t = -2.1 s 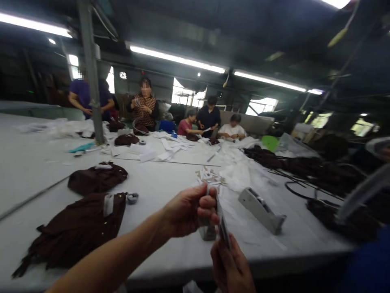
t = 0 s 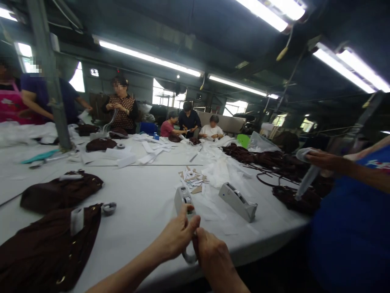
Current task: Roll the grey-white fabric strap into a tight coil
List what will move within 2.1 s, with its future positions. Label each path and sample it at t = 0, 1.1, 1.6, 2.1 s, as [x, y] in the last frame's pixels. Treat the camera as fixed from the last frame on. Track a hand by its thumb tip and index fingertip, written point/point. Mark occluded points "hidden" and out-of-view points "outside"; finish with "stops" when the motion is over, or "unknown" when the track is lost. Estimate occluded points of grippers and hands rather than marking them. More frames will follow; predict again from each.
grey-white fabric strap: [190, 240] [200, 228] [193, 239] [194, 232]
left hand: [195, 212]/[193, 211] [203, 224]/[202, 228] [188, 209]/[185, 209] unknown
right hand: [197, 233]/[195, 239] [192, 249]/[191, 242] [189, 241]/[195, 241] [200, 235]/[202, 240]

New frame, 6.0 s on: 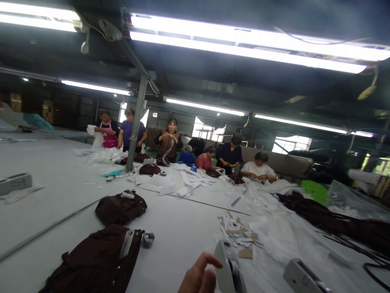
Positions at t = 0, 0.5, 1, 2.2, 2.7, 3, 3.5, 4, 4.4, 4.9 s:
grey-white fabric strap: hidden hidden [213, 277] [205, 248] [215, 248] [210, 272] [188, 273] [173, 258] outside outside

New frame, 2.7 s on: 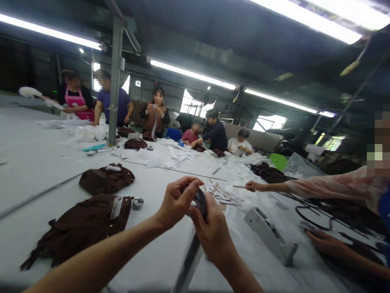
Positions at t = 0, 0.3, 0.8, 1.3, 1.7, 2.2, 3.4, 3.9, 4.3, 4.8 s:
grey-white fabric strap: [199, 202] [193, 219] [174, 221] [162, 212] [176, 235] [198, 233] [242, 261] [258, 286] outside outside
left hand: [199, 181]/[200, 185] [198, 191]/[204, 200] [184, 195]/[182, 212] [169, 187]/[167, 198] [183, 211]/[186, 210] [214, 218]/[226, 210] [122, 259]/[137, 253] [109, 254]/[124, 229] [121, 253]/[128, 242] outside
right hand: [193, 203]/[195, 202] [195, 215]/[194, 217] [201, 226]/[199, 225] [191, 252]/[188, 250] [197, 233]/[185, 233] [195, 230]/[191, 232] unknown

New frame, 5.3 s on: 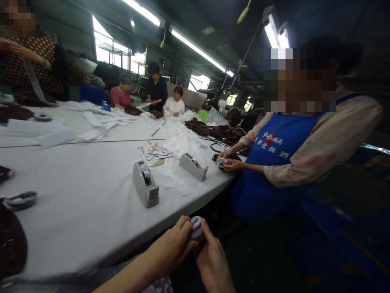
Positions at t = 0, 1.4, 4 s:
grey-white fabric strap: [195, 228] [178, 175] [129, 216]
left hand: [194, 240]/[197, 231] [166, 187]/[171, 164] [131, 218]/[131, 219]
right hand: [202, 219]/[196, 220] [188, 167]/[180, 177] [154, 181]/[141, 192]

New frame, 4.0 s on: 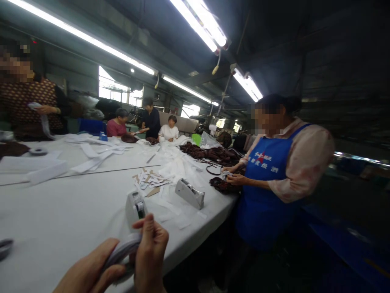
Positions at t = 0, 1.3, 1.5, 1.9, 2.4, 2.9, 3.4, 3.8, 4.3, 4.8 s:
grey-white fabric strap: [123, 254] [121, 228] [119, 231] [122, 236] [108, 241] [105, 249] [101, 280] [118, 233] [126, 232] [127, 234]
left hand: [125, 257]/[124, 259] outside outside/[41, 290] outside [70, 272]/[86, 237] [99, 260]/[99, 253] [102, 274]/[103, 256] outside/[26, 243] [78, 251]/[76, 258] [87, 247]/[82, 254]
right hand: [149, 213]/[136, 226] [136, 201]/[135, 207] [131, 200]/[130, 210] [135, 204]/[136, 214] [125, 207]/[125, 219] [120, 222]/[115, 228] [92, 255]/[101, 246] [119, 215]/[126, 211] [129, 212]/[132, 211] [134, 214]/[134, 214]

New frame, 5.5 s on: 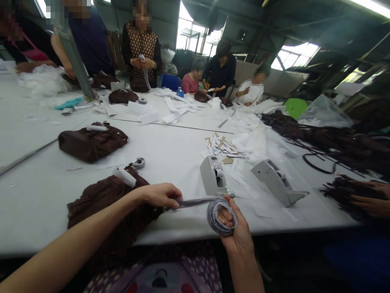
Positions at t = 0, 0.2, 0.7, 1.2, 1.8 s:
grey-white fabric strap: [221, 216] [221, 217] [226, 234] [233, 253] [220, 277]
left hand: [179, 208]/[178, 208] [178, 208]/[177, 208] [178, 203]/[183, 204] [189, 215]/[180, 217] [188, 227]/[176, 227]
right hand: [230, 199]/[227, 196] [229, 200]/[226, 197] [232, 212]/[225, 208] [238, 230]/[226, 222] [226, 283]/[227, 255]

